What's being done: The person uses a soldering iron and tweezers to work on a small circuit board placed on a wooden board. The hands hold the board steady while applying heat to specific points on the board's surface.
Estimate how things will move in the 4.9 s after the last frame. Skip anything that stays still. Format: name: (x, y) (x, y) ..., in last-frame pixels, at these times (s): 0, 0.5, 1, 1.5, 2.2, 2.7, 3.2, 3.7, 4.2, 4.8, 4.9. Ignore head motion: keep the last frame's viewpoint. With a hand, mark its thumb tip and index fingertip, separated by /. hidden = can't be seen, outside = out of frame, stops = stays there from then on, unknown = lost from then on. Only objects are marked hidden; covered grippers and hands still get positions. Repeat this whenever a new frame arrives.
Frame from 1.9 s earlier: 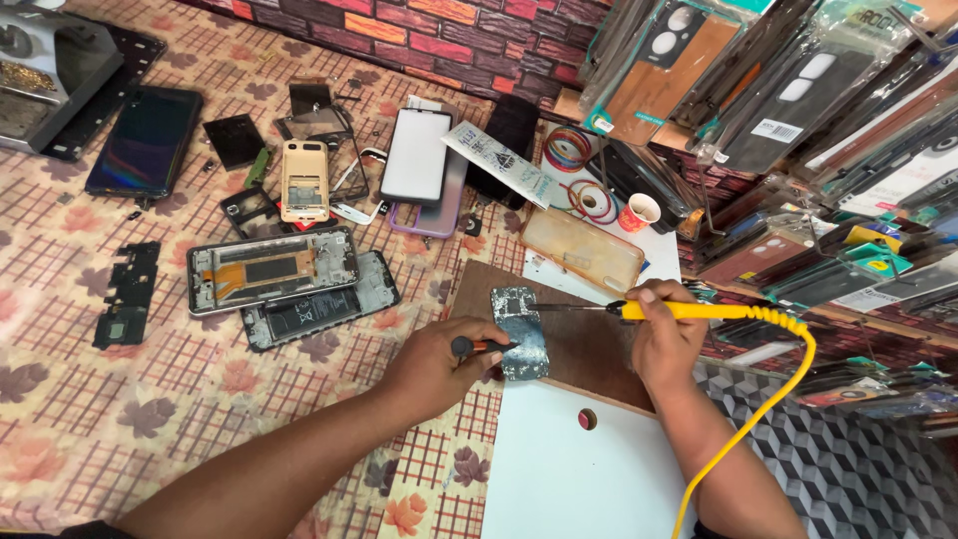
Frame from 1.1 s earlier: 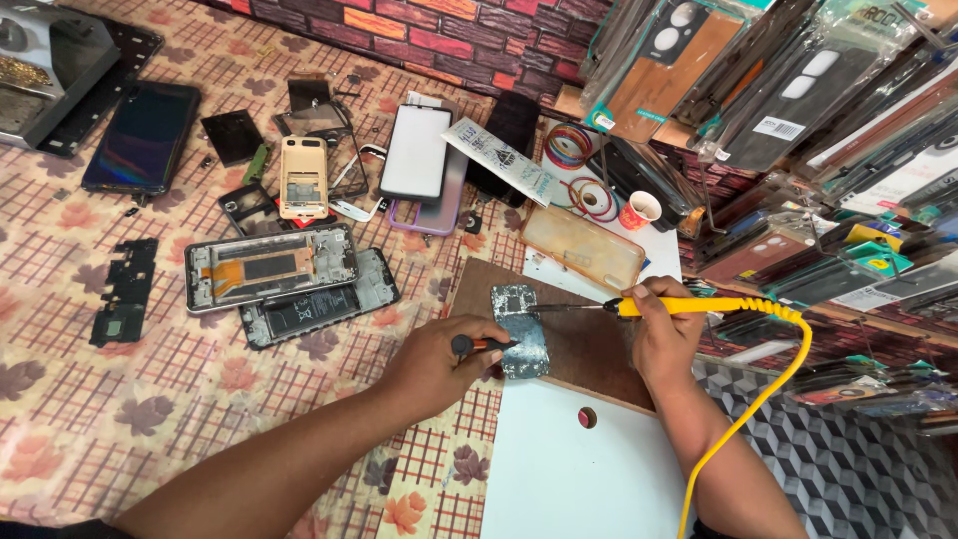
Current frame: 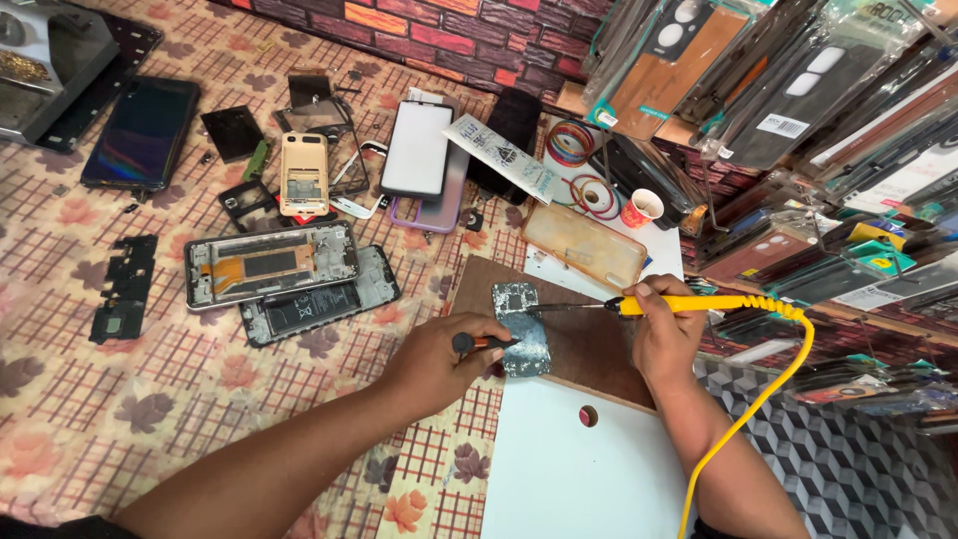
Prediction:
yellow soldering iron: (653, 304) (650, 312) (658, 299) (654, 302) (664, 299) (658, 301) (655, 303) (660, 299) (656, 301) (650, 319) (647, 327)
right hand: (644, 290)/(640, 295) (637, 298)/(637, 305) (653, 285)/(648, 289) (646, 289)/(642, 295) (662, 284)/(658, 290) (651, 287)/(646, 292) (647, 291)/(642, 295) (654, 285)/(650, 289) (649, 288)/(646, 293) (638, 302)/(637, 310) (634, 313)/(637, 322)

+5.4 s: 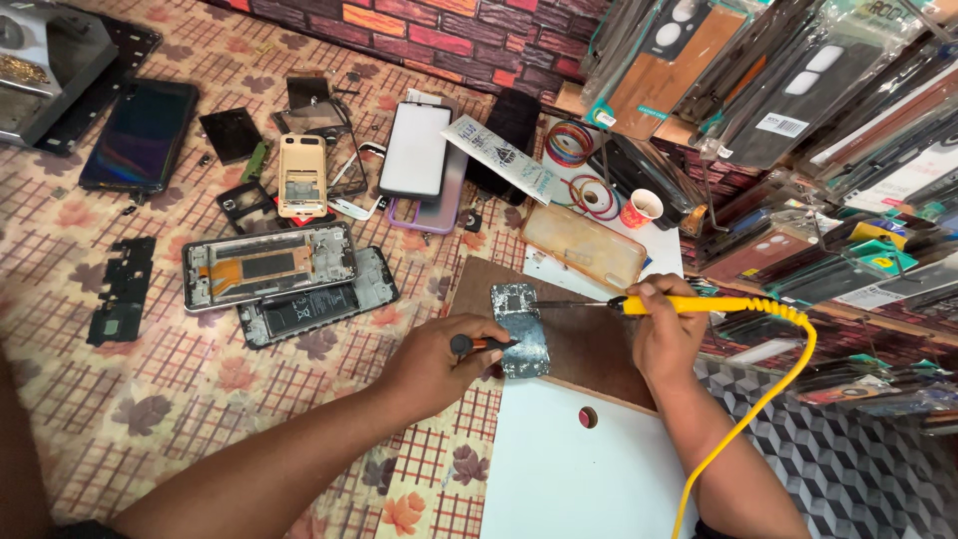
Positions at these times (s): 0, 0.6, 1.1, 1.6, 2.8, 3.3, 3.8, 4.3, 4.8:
yellow soldering iron: (656, 304) (661, 300) (658, 301) (653, 312) (663, 300) (660, 303) (648, 336) (664, 294) (654, 301)
right hand: (648, 290)/(644, 293) (655, 286)/(651, 289) (651, 288)/(649, 291) (643, 297)/(643, 304) (657, 287)/(654, 290) (653, 289)/(649, 295) (630, 318)/(632, 327) (663, 281)/(661, 282) (649, 287)/(645, 290)

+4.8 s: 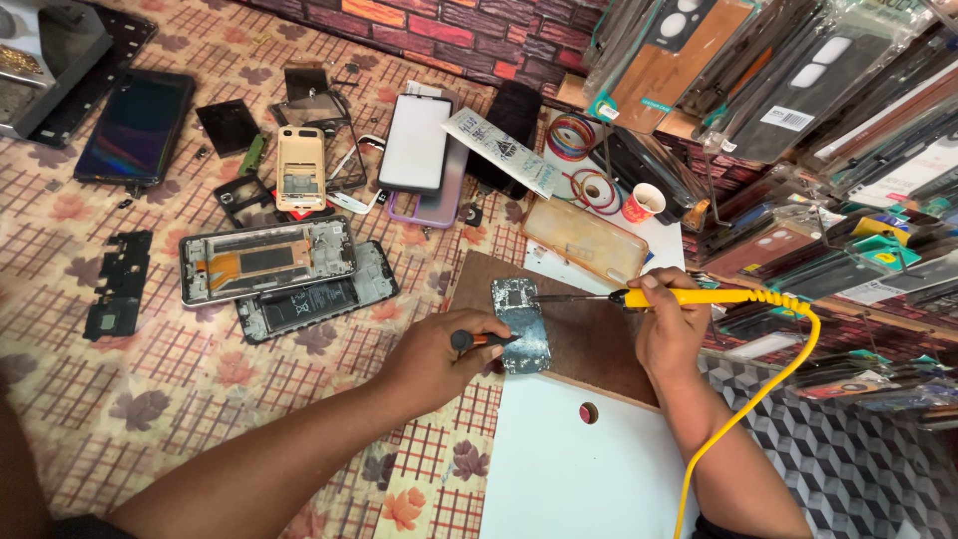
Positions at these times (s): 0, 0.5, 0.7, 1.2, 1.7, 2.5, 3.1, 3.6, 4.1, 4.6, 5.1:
yellow soldering iron: (656, 296) (652, 299) (651, 302) (648, 311) (647, 313) (650, 305) (644, 303) stops
right hand: (651, 283)/(647, 286) (646, 285)/(640, 288) (645, 287)/(640, 291) (639, 295)/(635, 301) (636, 297)/(632, 302) (644, 290)/(639, 293) (634, 289)/(629, 292) (625, 299)/(623, 303) (632, 296)/(625, 298) stops

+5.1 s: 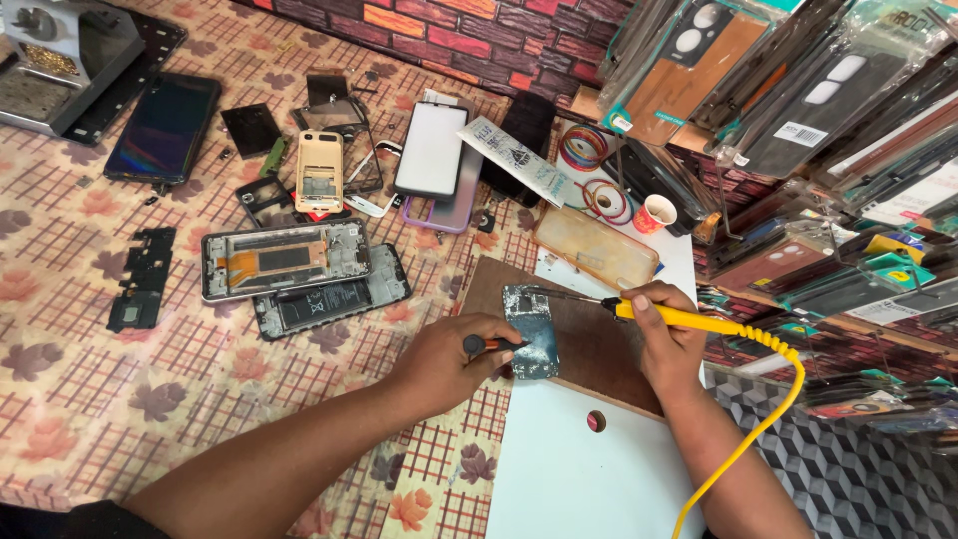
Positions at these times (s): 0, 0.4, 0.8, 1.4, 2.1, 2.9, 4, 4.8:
right hand: (639, 301)/(632, 299) (635, 303)/(628, 301) (627, 304)/(618, 302) (629, 307)/(623, 305) (626, 301)/(618, 297) (615, 310)/(610, 306) (637, 296)/(630, 294) (621, 303)/(617, 302)

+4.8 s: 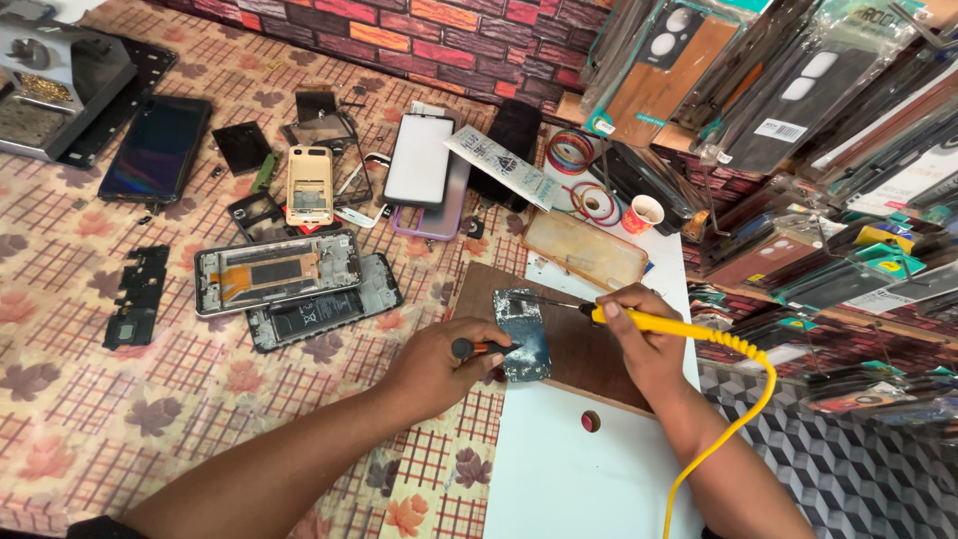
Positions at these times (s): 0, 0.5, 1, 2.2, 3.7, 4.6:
yellow soldering iron: (626, 319) (641, 307) (635, 307) (644, 304) (632, 319) (645, 300)
right hand: (609, 306)/(605, 305) (634, 292)/(627, 293) (623, 294)/(616, 295) (639, 289)/(630, 291) (613, 305)/(608, 310) (636, 286)/(629, 289)

